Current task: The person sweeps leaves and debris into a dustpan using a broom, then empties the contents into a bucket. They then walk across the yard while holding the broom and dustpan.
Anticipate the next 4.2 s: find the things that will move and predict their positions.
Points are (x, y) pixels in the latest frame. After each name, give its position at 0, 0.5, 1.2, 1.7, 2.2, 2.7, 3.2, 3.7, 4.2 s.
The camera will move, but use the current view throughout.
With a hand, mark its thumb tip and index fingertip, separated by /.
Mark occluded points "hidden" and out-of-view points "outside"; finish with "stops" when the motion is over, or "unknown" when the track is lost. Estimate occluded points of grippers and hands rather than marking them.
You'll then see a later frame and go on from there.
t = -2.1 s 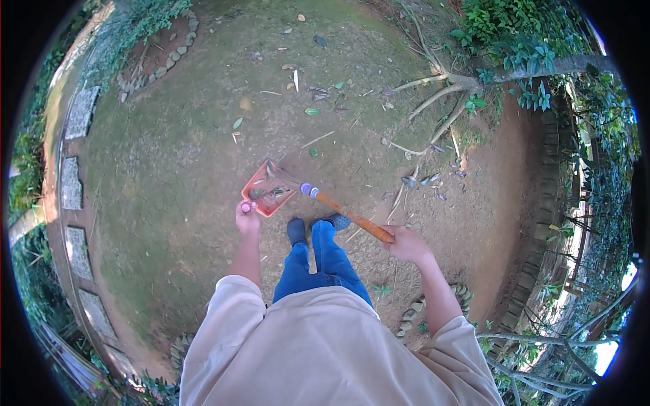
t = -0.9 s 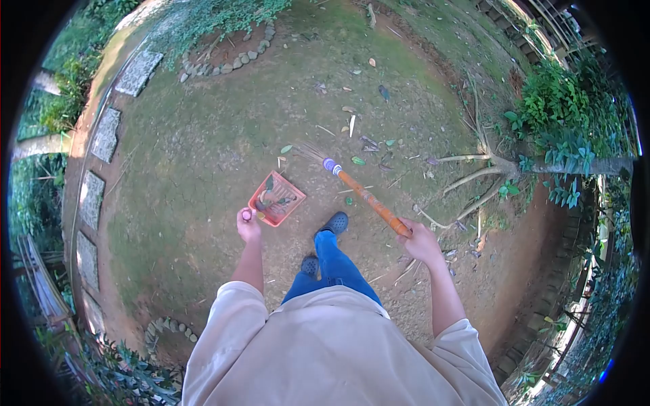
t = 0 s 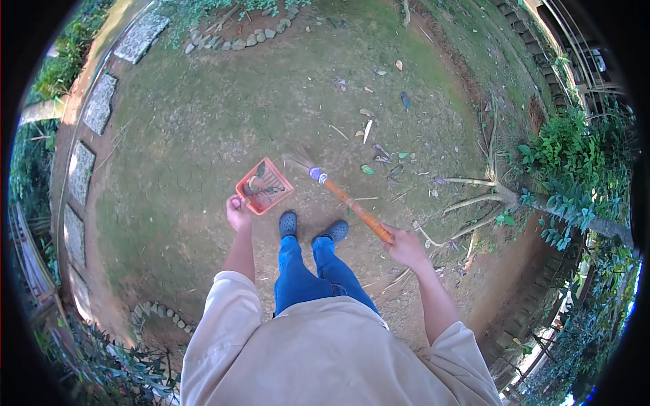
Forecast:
stick broom with orange handle: (339, 193) (330, 183) (408, 211) (411, 232) (430, 226) (416, 231) (427, 226) (443, 213) (459, 213)
red dustpan with yellow handle: (263, 187) (258, 183) (304, 168) (342, 179) (345, 182) (347, 180) (348, 169) (362, 167) (385, 170)
left hand: (244, 200)/(238, 198) (238, 199)/(234, 196) (281, 177)/(275, 173) (317, 182)/(315, 178) (312, 203)/(306, 195) (315, 196)/(313, 194) (315, 187)/(313, 184) (333, 182)/(330, 180) (361, 185)/(357, 182)
right hand: (386, 244)/(385, 225) (385, 250)/(387, 229) (421, 275)/(431, 260) (424, 293)/(430, 280) (438, 294)/(445, 282) (430, 288)/(435, 276) (437, 297)/(444, 284) (446, 274)/(453, 261) (480, 265)/(480, 254)

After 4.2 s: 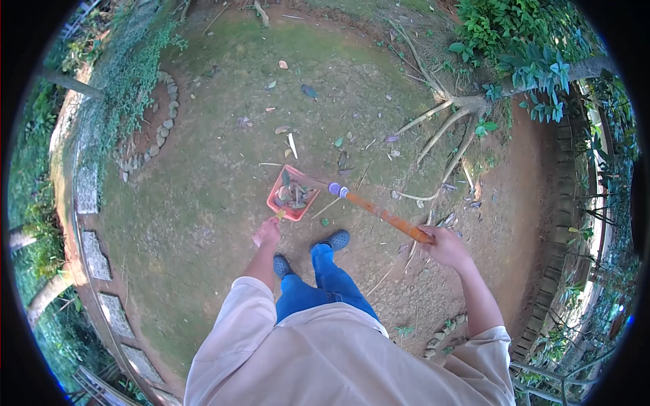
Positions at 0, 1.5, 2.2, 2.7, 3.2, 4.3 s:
stick broom with orange handle: (363, 203) (385, 189) (373, 213) (384, 192) (356, 207) (324, 158)
red dustpan with yellow handle: (292, 194) (313, 174) (314, 178) (305, 175) (299, 174) (252, 169)
left hand: (277, 224)/(275, 221) (291, 199)/(291, 198) (287, 198)/(287, 195) (278, 194)/(278, 192) (273, 197)/(273, 193) (236, 197)/(235, 194)
right hand: (424, 245)/(421, 229) (428, 249)/(431, 231) (409, 281)/(414, 266) (414, 260)/(421, 244) (406, 272)/(410, 254) (363, 212)/(370, 197)

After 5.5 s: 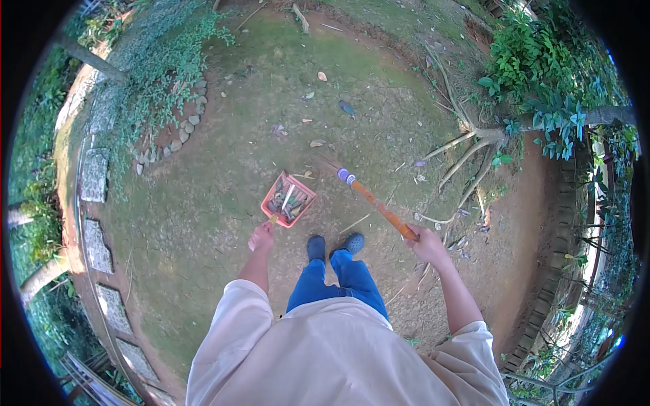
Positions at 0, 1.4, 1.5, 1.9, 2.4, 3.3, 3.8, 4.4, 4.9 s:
stick broom with orange handle: (365, 193) (370, 222) (369, 217) (357, 202) (329, 227) (313, 182) (328, 190) (378, 149) (380, 166)
red dustpan with yellow handle: (287, 199) (294, 208) (291, 209) (272, 210) (266, 210) (263, 213) (264, 207) (285, 176) (308, 162)
left hand: (271, 226)/(269, 225) (275, 237)/(273, 234) (271, 237)/(269, 234) (260, 241)/(258, 238) (257, 240)/(255, 239) (258, 243)/(256, 241) (259, 237)/(257, 236) (276, 206)/(274, 208) (294, 188)/(292, 189)
right hand: (409, 243)/(410, 225) (422, 275)/(423, 260) (421, 270)/(422, 255) (407, 250)/(410, 236) (388, 263)/(388, 249) (367, 218)/(366, 200) (405, 214)/(401, 199) (432, 194)/(433, 180) (435, 201)/(433, 189)

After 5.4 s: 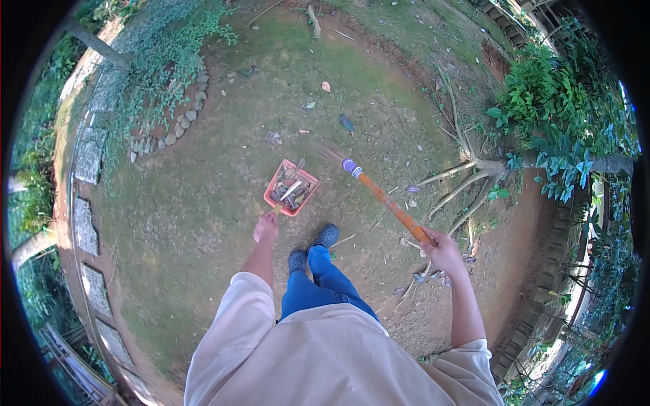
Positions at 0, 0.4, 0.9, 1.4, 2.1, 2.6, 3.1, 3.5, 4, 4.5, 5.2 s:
stick broom with orange handle: (373, 187) (350, 202) (372, 208) (357, 235) (326, 224) (307, 229) (286, 256) (297, 221) (310, 151) (301, 108) (283, 122)
red dustpan with yellow handle: (290, 189) (289, 190) (288, 197) (289, 207) (257, 228) (237, 247) (235, 247) (235, 237) (241, 186) (242, 158) (234, 161)
left hand: (274, 216)/(271, 215) (273, 219)/(271, 216) (273, 227)/(272, 223) (273, 234)/(273, 230) (240, 265)/(239, 261) (231, 279)/(230, 275) (228, 277)/(228, 275) (224, 264)/(224, 262) (228, 219)/(226, 220) (234, 189)/(233, 190) (223, 197)/(222, 202)
right hand: (423, 246)/(426, 231) (401, 245)/(402, 228) (418, 268)/(423, 252) (408, 288)/(411, 274) (383, 275)/(386, 258) (361, 272)/(364, 253) (358, 291)/(355, 273) (363, 273)/(365, 253) (367, 199)/(371, 184) (351, 140)/(355, 127) (343, 166)/(348, 154)

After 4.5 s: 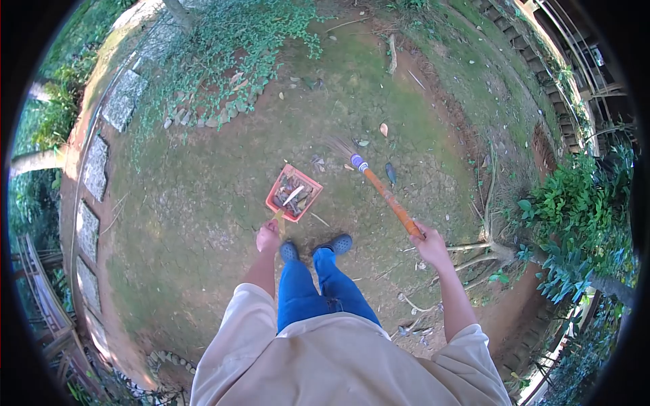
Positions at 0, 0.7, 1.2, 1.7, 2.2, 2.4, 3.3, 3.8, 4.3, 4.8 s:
stick broom with orange handle: (377, 183) (356, 195) (334, 182) (323, 208) (326, 215) (321, 223) (398, 210) (394, 223) (425, 200) (434, 178)
red dustpan with yellow handle: (292, 194) (283, 194) (259, 200) (260, 199) (260, 199) (261, 200) (299, 179) (323, 179) (335, 172) (348, 161)
left hand: (277, 224)/(274, 222) (262, 227)/(258, 229) (243, 231)/(239, 232) (241, 232)/(239, 233) (244, 229)/(241, 232) (243, 230)/(241, 232) (273, 208)/(270, 207) (299, 197)/(293, 198) (306, 189)/(299, 189) (324, 180)/(316, 178)
right hand: (412, 238)/(418, 223) (401, 267)/(406, 252) (373, 234)/(379, 218) (385, 271)/(389, 256) (370, 271)/(376, 254) (377, 282)/(381, 265) (427, 283)/(434, 269) (429, 287)/(434, 273) (453, 271)/(458, 257) (455, 232)/(456, 218)

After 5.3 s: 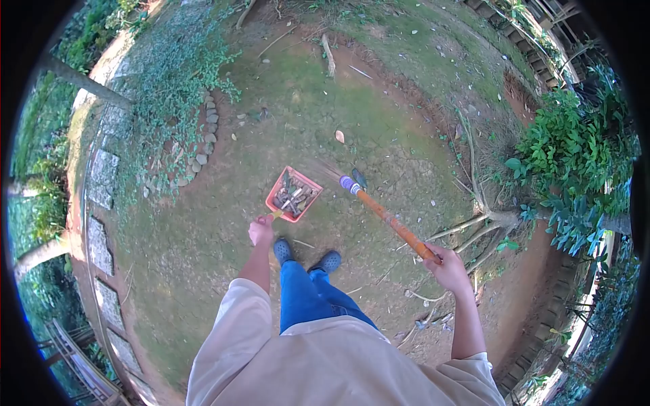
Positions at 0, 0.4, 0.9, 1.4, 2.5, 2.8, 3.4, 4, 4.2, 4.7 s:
stick broom with orange handle: (373, 205) (382, 171) (351, 158) (358, 171) (374, 224) (398, 228) (404, 243) (428, 240) (425, 231) (391, 240)
red dustpan with yellow handle: (292, 195) (288, 173) (289, 152) (288, 151) (324, 171) (331, 174) (347, 192) (347, 192) (345, 190) (340, 185)
left hand: (270, 218)/(262, 217) (264, 196)/(257, 196) (266, 169)/(260, 168) (266, 170)/(259, 167) (292, 190)/(290, 183) (298, 195)/(296, 187) (314, 203)/(313, 195) (312, 199)/(309, 191) (308, 197)/(305, 190) (303, 196)/(303, 187)
right hand: (427, 263)/(429, 247) (420, 238)/(427, 225) (382, 217)/(391, 205) (395, 249)/(406, 236) (390, 307)/(401, 295) (404, 309)/(416, 297) (410, 308)/(418, 297) (427, 316)/(437, 306) (423, 303)/(434, 293) (408, 321)/(418, 309)

